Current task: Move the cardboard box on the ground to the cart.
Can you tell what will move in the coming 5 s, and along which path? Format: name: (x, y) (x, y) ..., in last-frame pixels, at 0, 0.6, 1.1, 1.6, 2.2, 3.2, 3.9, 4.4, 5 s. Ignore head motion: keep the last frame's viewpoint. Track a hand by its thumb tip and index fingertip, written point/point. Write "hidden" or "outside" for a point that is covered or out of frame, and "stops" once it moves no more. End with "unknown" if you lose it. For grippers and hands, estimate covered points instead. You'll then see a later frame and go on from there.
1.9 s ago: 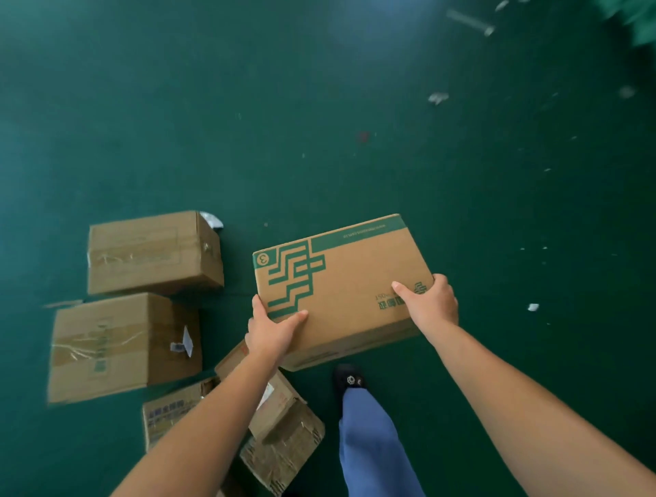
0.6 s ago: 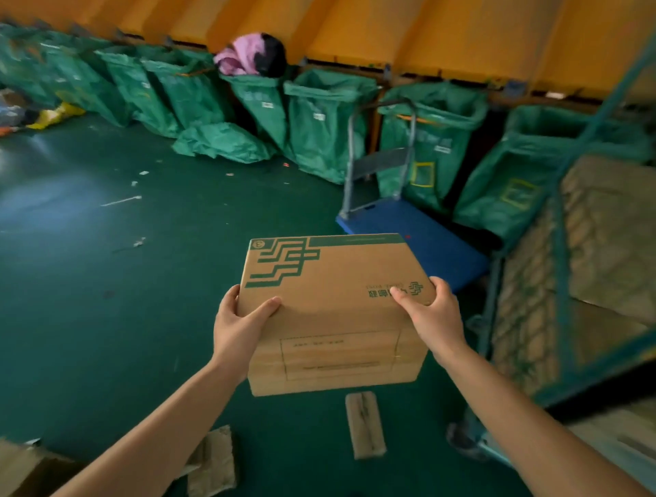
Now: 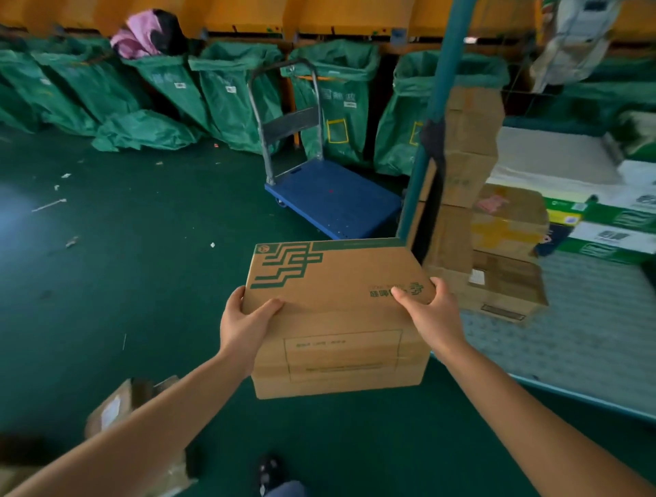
large cardboard box with green print: (336, 316) (462, 336) (501, 284) (450, 265) (431, 263) (416, 227) (420, 216) (429, 216) (429, 216)
left hand: (280, 297)/(254, 283) (459, 297)/(419, 283) (502, 222)/(468, 219) (485, 205)/(456, 230) (444, 210)/(425, 238) (431, 202)/(425, 210) (455, 207)/(451, 216) (455, 317)/(459, 315) outside/(325, 483)
right hand: (394, 286)/(425, 276) (587, 303)/(607, 302) (625, 200)/(638, 199) (515, 171)/(517, 146) (482, 188)/(492, 172) (479, 184)/(497, 180) (514, 182)/(513, 186) (481, 271)/(489, 272) (363, 366)/(361, 366)

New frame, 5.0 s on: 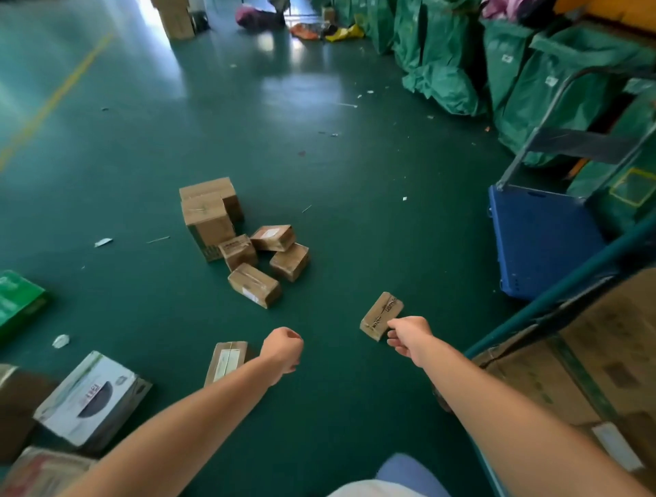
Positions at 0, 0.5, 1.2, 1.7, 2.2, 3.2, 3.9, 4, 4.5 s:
small usmile cardboard box: (381, 315) (381, 315) (381, 315) (383, 314) (351, 295) (305, 284) (315, 255) (320, 246) (364, 257)
slim cardboard box with dark tape seam: (254, 285) (254, 285) (254, 285) (254, 285) (254, 285) (250, 283) (271, 262) (274, 254) (309, 241)
left hand: (292, 342)/(301, 340) (345, 281)/(350, 281) (345, 317)/(350, 315) (341, 321)/(345, 321) (331, 307)/(334, 306) (273, 277)/(248, 287) (287, 269)/(263, 256) (289, 260)/(265, 247) (328, 255)/(301, 233)
right hand: (391, 327)/(391, 328) (398, 285)/(398, 289) (371, 309)/(393, 313) (364, 314)/(390, 315) (340, 300)/(359, 290) (296, 292)/(311, 277) (302, 259)/(321, 248) (306, 250)/(326, 239) (347, 256)/(377, 251)

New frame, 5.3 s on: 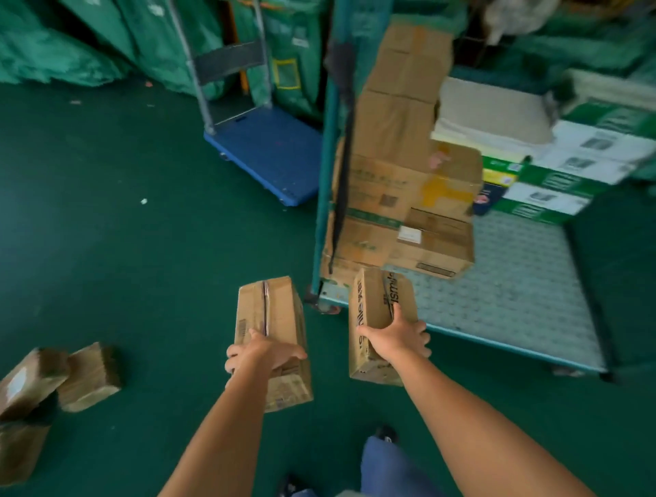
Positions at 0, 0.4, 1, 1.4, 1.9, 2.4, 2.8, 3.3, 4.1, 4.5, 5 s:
small usmile cardboard box: (382, 323) (494, 326) (481, 299) (446, 288) (434, 296) (466, 304) (460, 307) (460, 306) (459, 309) (474, 300) (421, 266)
slim cardboard box with dark tape seam: (273, 341) (398, 321) (411, 279) (392, 275) (387, 292) (404, 297) (402, 297) (400, 276) (402, 275) (399, 281) (399, 281)
left hand: (313, 357)/(260, 333) (461, 336)/(398, 303) (453, 289)/(415, 259) (424, 290)/(399, 263) (421, 302)/(393, 279) (409, 294)/(421, 275) (408, 295)/(433, 282) (412, 285)/(421, 260) (402, 278)/(413, 267) (409, 278)/(415, 275) (406, 250)/(400, 257)
right hand: (362, 326)/(404, 304) (490, 317)/(524, 309) (475, 284)/(500, 282) (439, 282)/(459, 277) (427, 296)/(445, 287) (454, 303)/(471, 292) (451, 307)/(467, 296) (450, 304)/(469, 297) (445, 307)/(469, 296) (463, 301)/(482, 284) (435, 276)/(430, 247)

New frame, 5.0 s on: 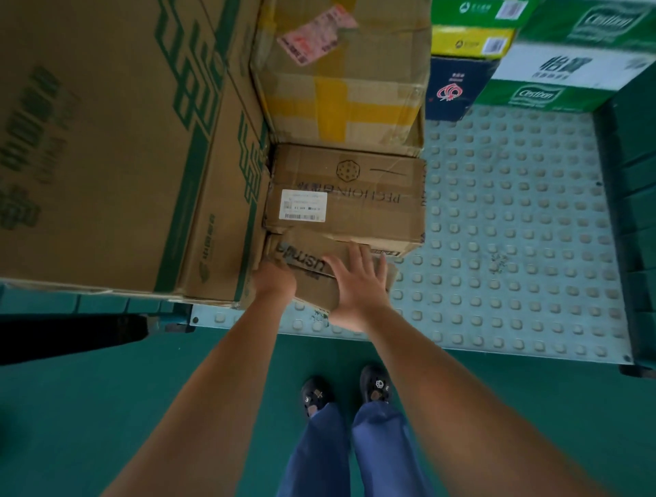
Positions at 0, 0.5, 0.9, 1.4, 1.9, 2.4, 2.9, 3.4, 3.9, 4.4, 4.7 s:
small usmile cardboard box: (323, 268) (312, 257) (309, 255) (313, 263) stops
left hand: (276, 260)/(274, 268) (271, 277)/(261, 269) (268, 282)/(253, 250) (235, 328)/(244, 315) outside unknown
right hand: (334, 308)/(322, 248) (331, 286)/(338, 240) (349, 291)/(337, 242) (376, 311)/(369, 296) outside outside outside outside outside outside outside

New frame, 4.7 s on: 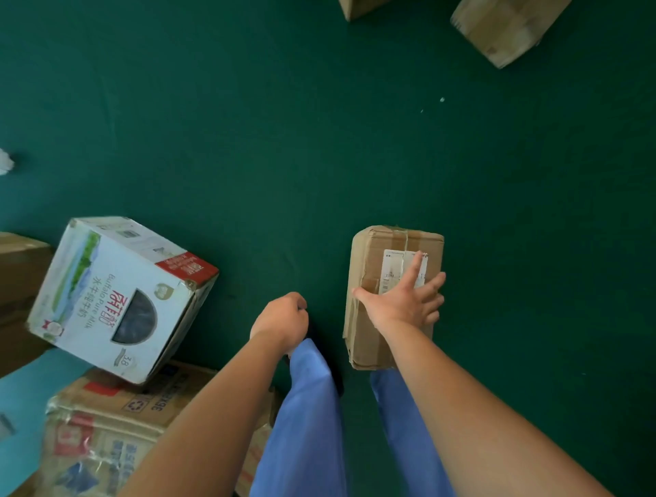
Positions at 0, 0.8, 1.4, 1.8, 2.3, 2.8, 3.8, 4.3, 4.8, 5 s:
brown box with white label and string: (394, 297) (647, 143) outside outside (467, 3) outside hidden hidden outside outside
small cube box with blue lettering: (361, 8) (361, 8) (361, 8) (361, 8) (361, 10) outside outside outside outside outside
left hand: (293, 307)/(302, 301) (456, 138)/(447, 131) outside outside outside outside unknown
right hand: (354, 286)/(423, 251) outside outside outside outside outside unknown

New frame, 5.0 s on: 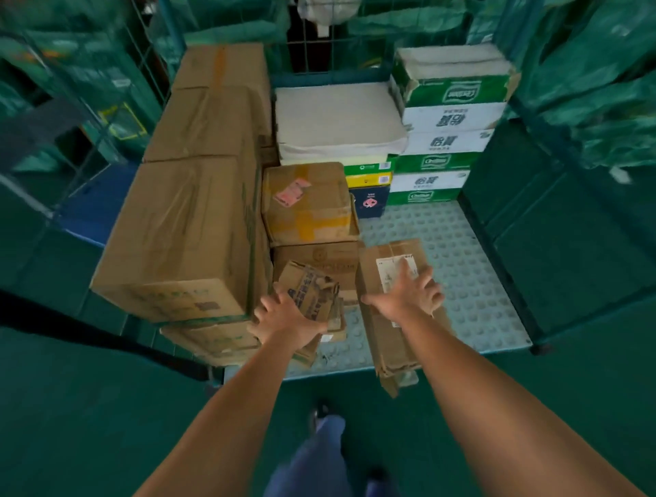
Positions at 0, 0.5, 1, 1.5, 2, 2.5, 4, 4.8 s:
brown box with white label and string: (403, 309) (376, 249) (362, 239) (356, 248) (359, 246) (366, 250) (390, 305) (380, 315)
small cube box with blue lettering: (302, 307) (307, 253) (306, 248) (299, 256) (295, 255) stops
left hand: (329, 325)/(274, 284) (311, 275)/(307, 222) (295, 264)/(315, 229) (292, 266)/(308, 246) (326, 254)/(327, 240) (316, 262)/(318, 257) (361, 301)/(359, 312) (347, 301)/(351, 299)
right hand: (362, 297)/(404, 258) (347, 248)/(371, 216) (336, 241)/(357, 216) (332, 251)/(352, 227) (336, 248)/(359, 225) (342, 247)/(368, 227) (373, 290)/(410, 292) (379, 317)/(405, 332)

